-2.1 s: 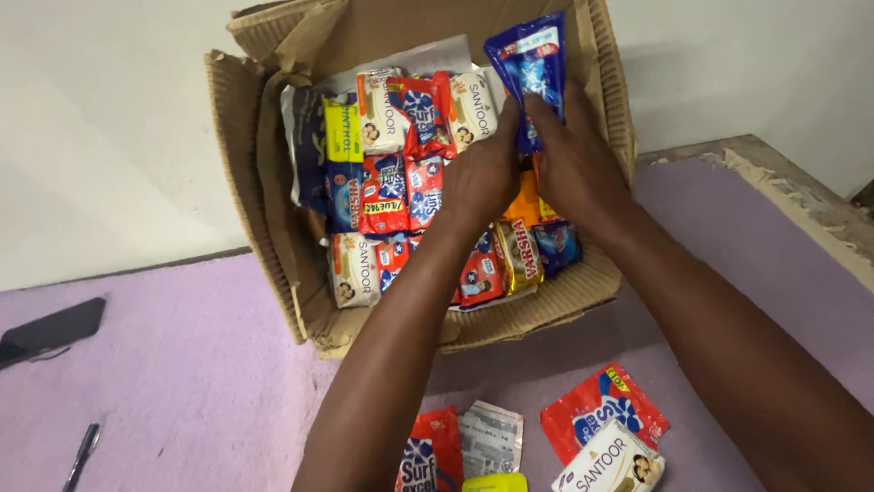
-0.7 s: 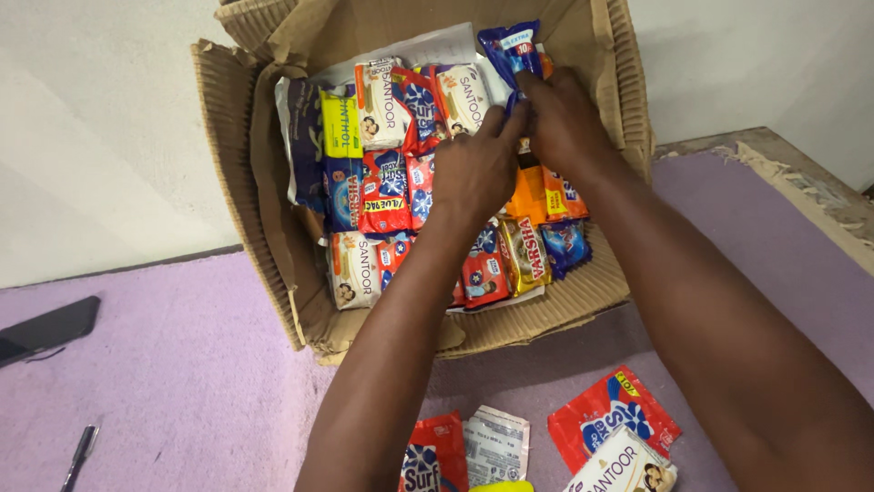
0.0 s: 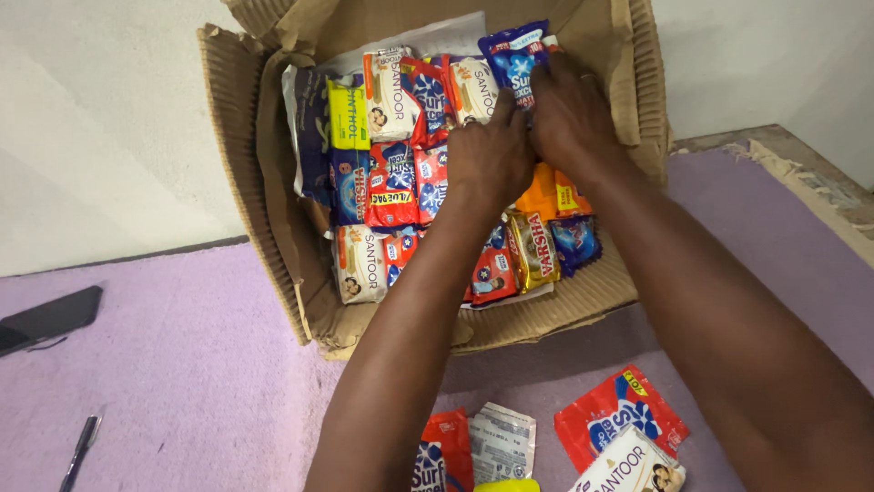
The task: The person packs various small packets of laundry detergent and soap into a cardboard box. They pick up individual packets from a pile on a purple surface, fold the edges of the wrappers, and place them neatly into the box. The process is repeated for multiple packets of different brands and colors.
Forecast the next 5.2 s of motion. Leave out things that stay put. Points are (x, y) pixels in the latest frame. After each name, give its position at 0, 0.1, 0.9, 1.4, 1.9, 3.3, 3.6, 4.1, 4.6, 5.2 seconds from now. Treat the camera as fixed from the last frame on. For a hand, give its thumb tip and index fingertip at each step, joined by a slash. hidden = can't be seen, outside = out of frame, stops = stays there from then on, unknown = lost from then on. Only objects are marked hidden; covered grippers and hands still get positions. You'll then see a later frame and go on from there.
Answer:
blue Surf Excel Matic pouch: (519, 71) (516, 72) (530, 94) stops
red Surf Excel sachet: (440, 461) (440, 461) (440, 461) (440, 461) (440, 461) (434, 478) (433, 474) (433, 483) (439, 475) (451, 452)
left hand: (528, 141)/(519, 115) (526, 142)/(517, 118) (473, 141)/(470, 130) (467, 139)/(468, 130) (499, 195)/(499, 143) (473, 461)/(470, 426) (457, 476)/(454, 426) (444, 472)/(443, 432) (440, 455)/(440, 428) (444, 438)/(441, 430)
right hand: (539, 119)/(542, 75) (535, 115)/(534, 73) (514, 159)/(520, 138) (500, 172)/(513, 141) (515, 202)/(513, 148) (504, 471)/(482, 432) outside/(446, 458) outside/(432, 458) outside/(447, 430) outside/(457, 408)

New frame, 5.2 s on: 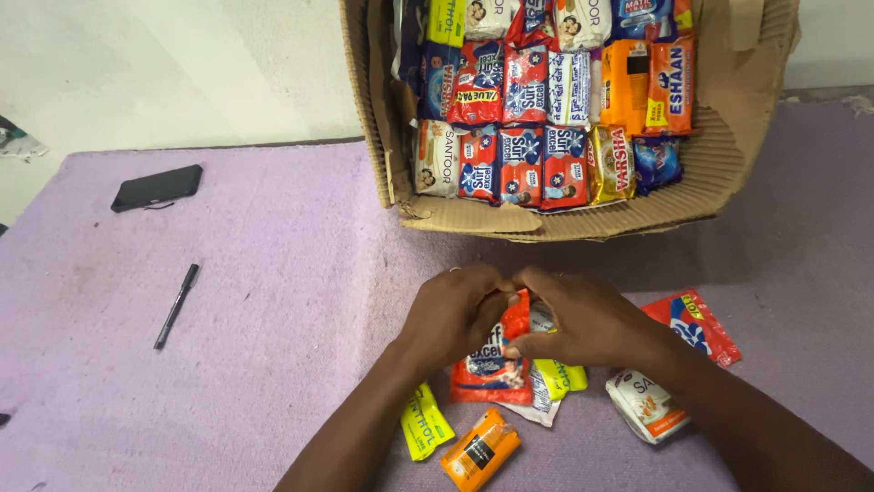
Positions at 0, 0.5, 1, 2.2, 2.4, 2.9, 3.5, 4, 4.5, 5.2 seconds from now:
red Surf Excel sachet: (492, 350) (515, 298) (535, 258) (517, 274) (517, 273) (518, 254) (507, 149) (524, 179) (523, 215) (527, 193)
left hand: (507, 301)/(504, 296) (518, 301)/(509, 271) (522, 306)/(509, 263) (517, 305)/(515, 277) (513, 305)/(515, 280) (509, 271)/(525, 242) (482, 172)/(459, 151) (491, 195)/(455, 140) (531, 227)/(494, 140) (503, 201)/(495, 175)
right hand: (516, 355)/(517, 289) (519, 322)/(507, 303) (538, 284)/(531, 270) (518, 313)/(515, 298) (517, 315)/(518, 293) (530, 288)/(520, 262) (527, 181)/(541, 189) (546, 183)/(571, 106) (532, 248)/(524, 168) (541, 210)/(556, 199)

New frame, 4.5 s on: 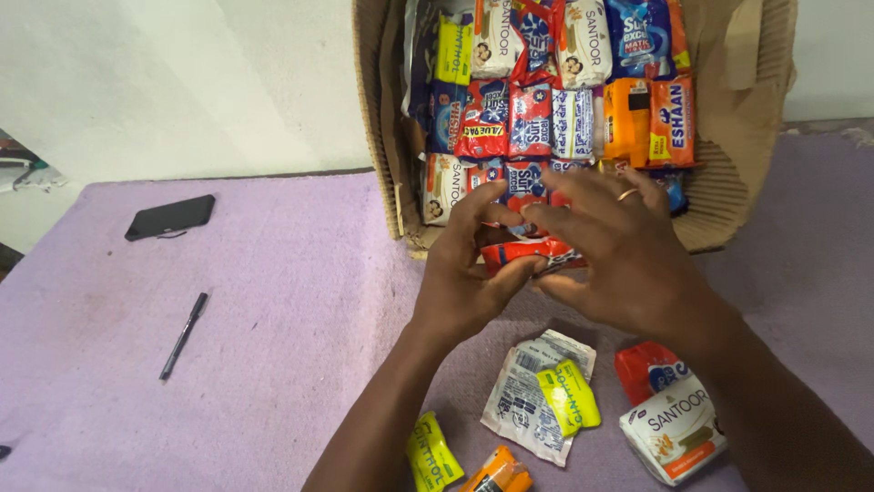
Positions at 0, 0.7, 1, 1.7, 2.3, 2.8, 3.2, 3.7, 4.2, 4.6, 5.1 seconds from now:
red Surf Excel sachet: (530, 253) (534, 231) (531, 239) (539, 230) (530, 221) (528, 231) (526, 199) (484, 153) (477, 178) (475, 194) (468, 202)
left hand: (538, 266)/(502, 184) (510, 241)/(502, 216) (508, 243)/(500, 214) (527, 259)/(513, 220) (502, 234)/(455, 174) (483, 221)/(501, 204) (487, 231)/(499, 207) (451, 173)/(429, 89) (450, 154)/(470, 141) (446, 176)/(453, 179) (443, 180)/(449, 177)
right hand: (539, 287)/(530, 210) (547, 250)/(561, 239) (537, 274)/(538, 248) (538, 247)/(526, 236) (551, 241)/(552, 159) (575, 209)/(543, 205) (559, 225)/(543, 203) (503, 167)/(487, 153) (499, 180)/(480, 167) (493, 195)/(474, 181) (496, 210)/(479, 197)

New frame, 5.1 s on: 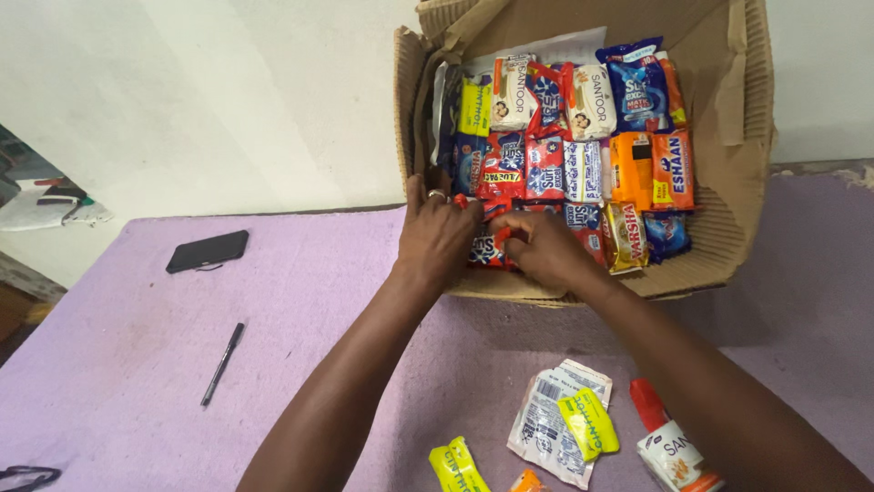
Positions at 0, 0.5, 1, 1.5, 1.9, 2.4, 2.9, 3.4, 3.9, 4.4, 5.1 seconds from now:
red Surf Excel sachet: (485, 241) (490, 242) (501, 232) (505, 234) (504, 239) (498, 249) (492, 241) (492, 235) (485, 240) (478, 221) (477, 218)
left hand: (462, 222)/(468, 219) (468, 226)/(472, 227) (484, 215)/(489, 204) (484, 234)/(488, 168) (487, 230)/(492, 200) (485, 234)/(486, 210) (459, 216)/(469, 215) (461, 208)/(471, 210) (464, 213)/(479, 195) (488, 256)/(481, 247) (504, 270)/(499, 239)
right hand: (510, 247)/(494, 236) (514, 246)/(493, 236) (526, 233)/(509, 223) (528, 238)/(514, 230) (524, 240)/(516, 231) (507, 231)/(510, 218) (503, 219)/(501, 211) (503, 215)/(503, 182) (499, 231)/(493, 196) (502, 252)/(493, 191) (514, 268)/(500, 217)

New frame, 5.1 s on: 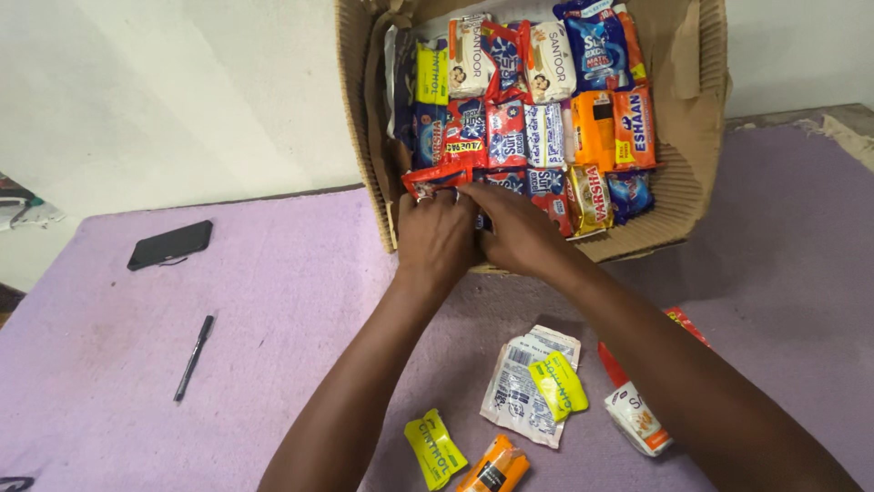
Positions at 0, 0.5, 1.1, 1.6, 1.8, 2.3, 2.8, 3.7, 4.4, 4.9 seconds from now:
red Surf Excel sachet: (440, 186) (439, 205) stops
yellow Cinthol soap packet: (557, 385) (557, 385) (557, 385) (557, 385) (557, 385) (563, 366) (539, 344) (543, 336) (550, 317) (562, 305)
white Santoor soap bar: (639, 418) (639, 418) (639, 418) (639, 418) (639, 418) (625, 403) (596, 385) (577, 367) stops
red Surf Excel sachet: (616, 362) (616, 362) (616, 362) (616, 362) (616, 362) (616, 362) (653, 333) (618, 296) (636, 311) (595, 336)
white printed detergent sachet: (523, 387) (523, 387) (523, 387) (523, 387) (523, 387) (523, 387) (521, 374) (499, 366) (483, 343) (456, 343)
left hand: (470, 237)/(463, 206) (517, 257)/(523, 221) (576, 336)/(595, 309) (579, 446)/(600, 362) (565, 459)/(598, 357) (560, 407)/(591, 377) (526, 380)/(568, 359) (526, 362)/(556, 329) (552, 349)/(548, 316) (557, 322)/(556, 294)
right hand: (480, 234)/(462, 183) (527, 259)/(512, 201) (594, 336)/(582, 291) (603, 405)/(578, 329) (621, 450)/(584, 342) (613, 447)/(584, 356) (585, 423)/(565, 344) (602, 397)/(551, 331) (551, 392)/(549, 343) (562, 336)/(557, 313)

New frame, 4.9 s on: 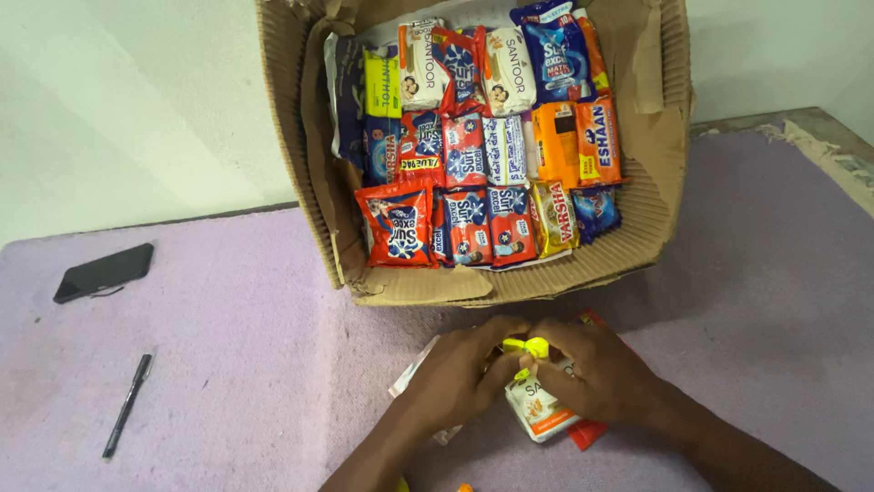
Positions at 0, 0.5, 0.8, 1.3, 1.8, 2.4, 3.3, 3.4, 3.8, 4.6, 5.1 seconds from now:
yellow Cinthol soap packet: (526, 351) (525, 379) (533, 368) (535, 346) (531, 346) (522, 350) (522, 348) (521, 337) (498, 331) (534, 260) (549, 201)
white Santoor soap bar: (545, 403) (585, 443) stops
left hand: (523, 362)/(523, 327) (522, 400)/(512, 365) (516, 370)/(510, 345) (513, 343)/(506, 327) (502, 330)/(513, 326) (509, 349)/(506, 334) (514, 345)/(510, 327) (510, 339)/(497, 313) (521, 355)/(493, 273) (536, 265)/(517, 188) (535, 206)/(533, 161)
right hand: (531, 372)/(527, 344) (530, 407)/(531, 375) (532, 401)/(524, 347) (536, 377)/(536, 322) (538, 376)/(531, 331) (543, 368)/(535, 331) (537, 367)/(529, 329) (535, 360)/(531, 322) (520, 354)/(519, 314) (544, 287)/(550, 221) (560, 218)/(566, 178)

